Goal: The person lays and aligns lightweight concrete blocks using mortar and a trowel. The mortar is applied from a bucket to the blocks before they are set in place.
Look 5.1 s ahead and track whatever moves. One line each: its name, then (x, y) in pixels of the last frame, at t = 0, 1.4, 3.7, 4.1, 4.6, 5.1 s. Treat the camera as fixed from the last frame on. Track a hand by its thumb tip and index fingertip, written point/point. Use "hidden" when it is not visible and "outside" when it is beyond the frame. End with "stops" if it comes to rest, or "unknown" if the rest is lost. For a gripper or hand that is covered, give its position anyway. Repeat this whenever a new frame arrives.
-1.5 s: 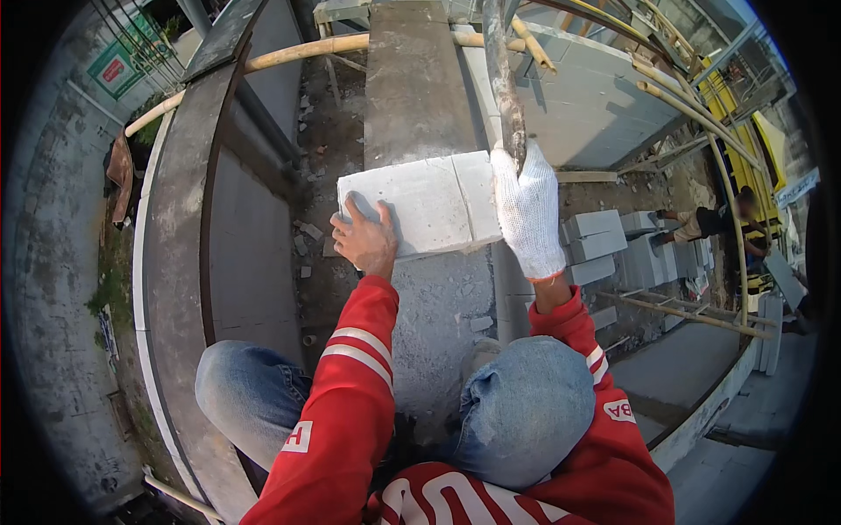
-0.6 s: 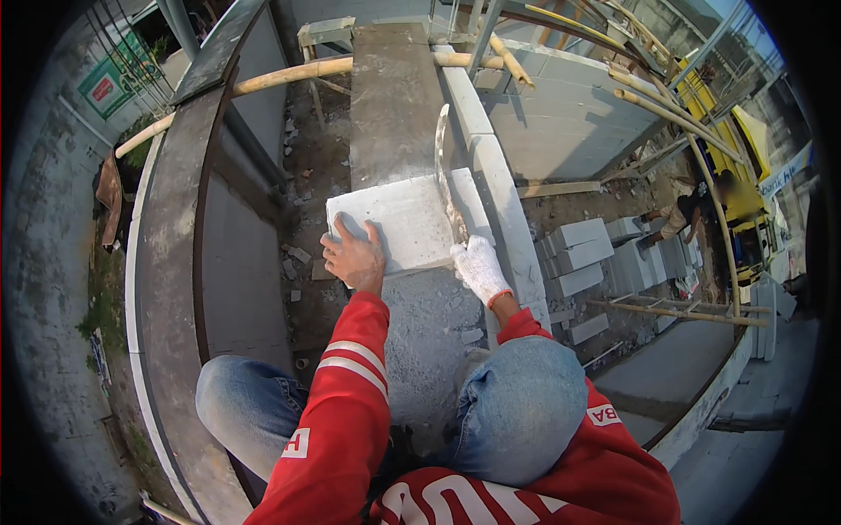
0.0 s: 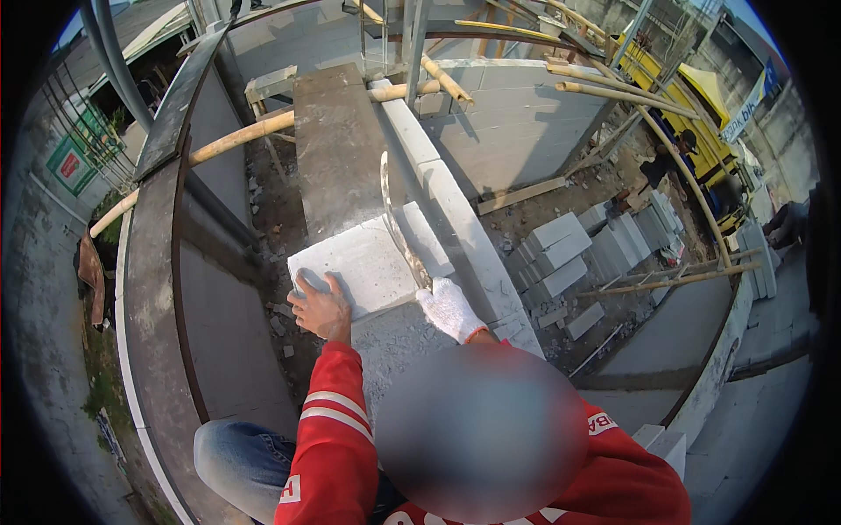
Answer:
curved metal sickle: (396, 226) (435, 186) (451, 99) (491, 62) (431, 113) (413, 157)
large white concrete block: (365, 266) (339, 274) (366, 250) stops
left hand: (327, 276)/(298, 275) (277, 276)/(290, 277) (385, 269)/(359, 211) (384, 266)/(359, 208) (383, 266)/(354, 208) (389, 264)/(363, 207)
right hand: (422, 292)/(432, 296) (412, 257)/(429, 268) (451, 251)/(459, 234) (469, 215)/(467, 181) (455, 239)/(450, 212) (448, 272)/(451, 268)

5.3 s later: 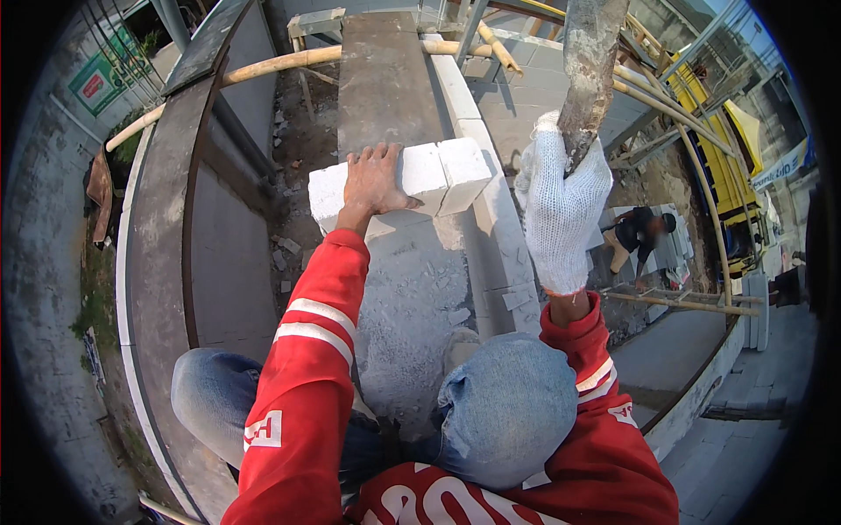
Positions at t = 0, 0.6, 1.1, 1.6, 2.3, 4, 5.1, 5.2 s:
curved metal sickle: (591, 59) (677, 70) (509, 96) (447, 163) (539, 222) (631, 38) (460, 120) (583, 66)
large white concrete block: (397, 184) (395, 183) (391, 190) (396, 187) (401, 249) (390, 207) stops
left hand: (413, 210)/(397, 151) (412, 209)/(396, 149) (407, 214)/(391, 156) (412, 216)/(396, 157) (439, 297)/(430, 262) (356, 202)/(317, 188) stops
right hand: (528, 156)/(537, 136) (556, 151)/(574, 125) (506, 189)/(501, 200) (454, 245)/(459, 259) (487, 267)/(491, 276) (543, 133)/(552, 105) (470, 196)/(479, 196) (548, 118)/(555, 117)

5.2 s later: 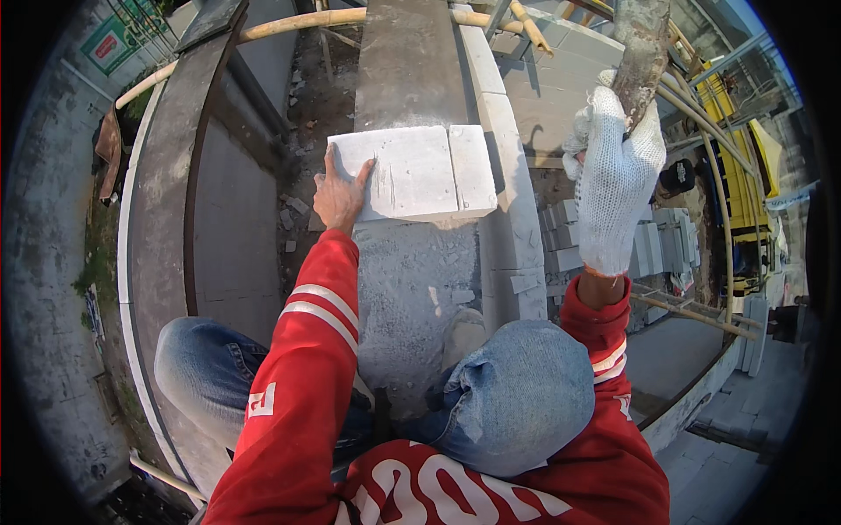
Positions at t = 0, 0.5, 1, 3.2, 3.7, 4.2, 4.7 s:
curved metal sickle: (641, 52) (512, 106) (461, 137) (541, 38) (473, 142) (449, 180) (464, 191)
large white concrete block: (405, 173) (404, 176) (404, 179) (400, 178) (408, 177) (385, 183) (392, 181)
left hand: (372, 166)/(330, 147) (365, 168)/(333, 177) (371, 173)/(338, 178) (363, 169)/(334, 178) (373, 168)/(344, 177) (352, 175)/(325, 182) (364, 171)/(338, 180)
right hand: (598, 100)/(603, 100) (509, 198)/(510, 205) (466, 202)/(471, 214) (532, 119)/(533, 126) (485, 224)/(483, 236) (453, 253)/(461, 260) (462, 258)/(470, 269)

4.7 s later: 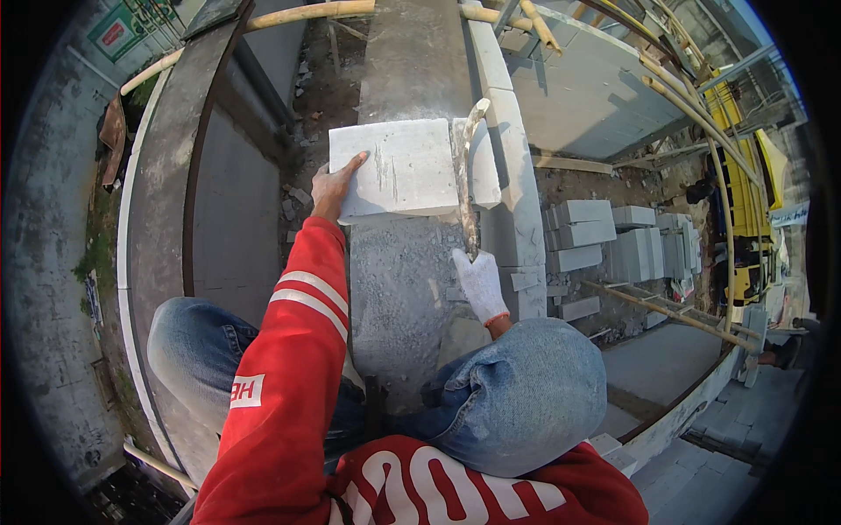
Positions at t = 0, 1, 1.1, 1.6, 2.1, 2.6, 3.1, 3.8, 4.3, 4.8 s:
curved metal sickle: (464, 177) (536, 102) (518, 113) (536, 191) (434, 250) (460, 262) stops
narrow cut concrete block piece: (481, 163) (481, 163) (481, 163) (481, 163) (463, 164) (480, 163) (591, 236) (577, 508) outside (506, 464)
left hand: (364, 157)/(338, 167) (364, 154)/(336, 161) (357, 155)/(331, 162) (452, 146)/(441, 113) (484, 126)/(461, 105) (493, 133)/(469, 111) (551, 204)/(527, 236) (568, 489)/(528, 480) (586, 519)/(522, 498) (514, 447)/(453, 411)
right hand: (463, 249)/(470, 261) (500, 180)/(519, 186) (480, 177)/(506, 180) (497, 261)/(506, 270) (464, 295)/(485, 282) (474, 180)/(498, 181) (572, 297)/(605, 273) outside outside outside/(532, 496)

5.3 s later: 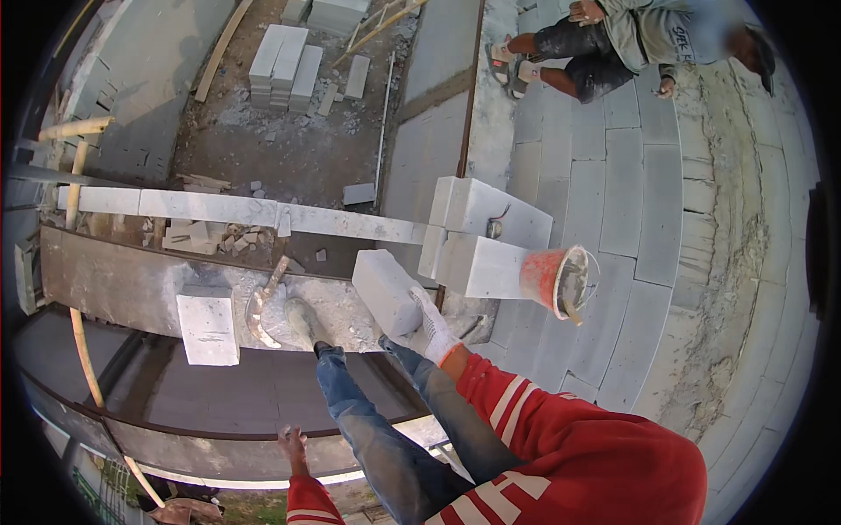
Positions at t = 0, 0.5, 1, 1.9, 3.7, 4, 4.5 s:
narrow cut concrete block piece: (388, 291) (420, 329) (416, 323) (405, 317) (413, 362) (392, 373) (386, 366)
left hand: (296, 427)/(287, 425) (333, 361)/(323, 350) (322, 401)/(309, 395) (361, 410)/(351, 416) (376, 354)/(367, 355) (365, 368)/(353, 368) (303, 383)/(285, 378)
right hand: (415, 294)/(408, 290) (450, 333)/(441, 329) (441, 318)/(434, 317) (412, 339)/(414, 303) (442, 363)/(431, 358) (425, 390)/(427, 369) (415, 377)/(415, 371)

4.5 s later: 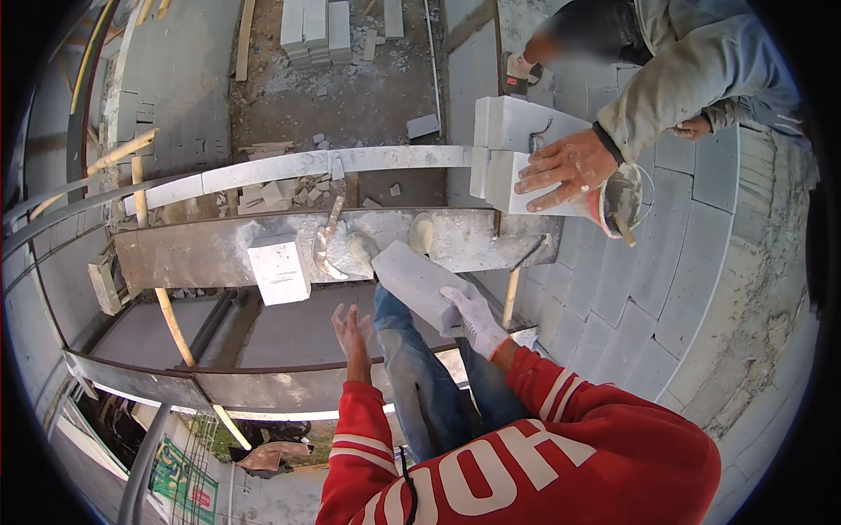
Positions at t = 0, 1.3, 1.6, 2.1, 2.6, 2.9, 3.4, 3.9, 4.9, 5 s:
narrow cut concrete block piece: (420, 285) (515, 273) (513, 274) (510, 274) (685, 201) (584, 249) (523, 263) (485, 272) (487, 270) (487, 281)
right hand: (443, 294)/(450, 290) (521, 269)/(535, 263) (472, 356)/(479, 355) (512, 283)/(511, 279) (695, 193)/(696, 164) (587, 239)/(583, 220) (484, 326)/(483, 325) (490, 287)/(490, 282) (492, 283)/(489, 280) (495, 291)/(492, 290)

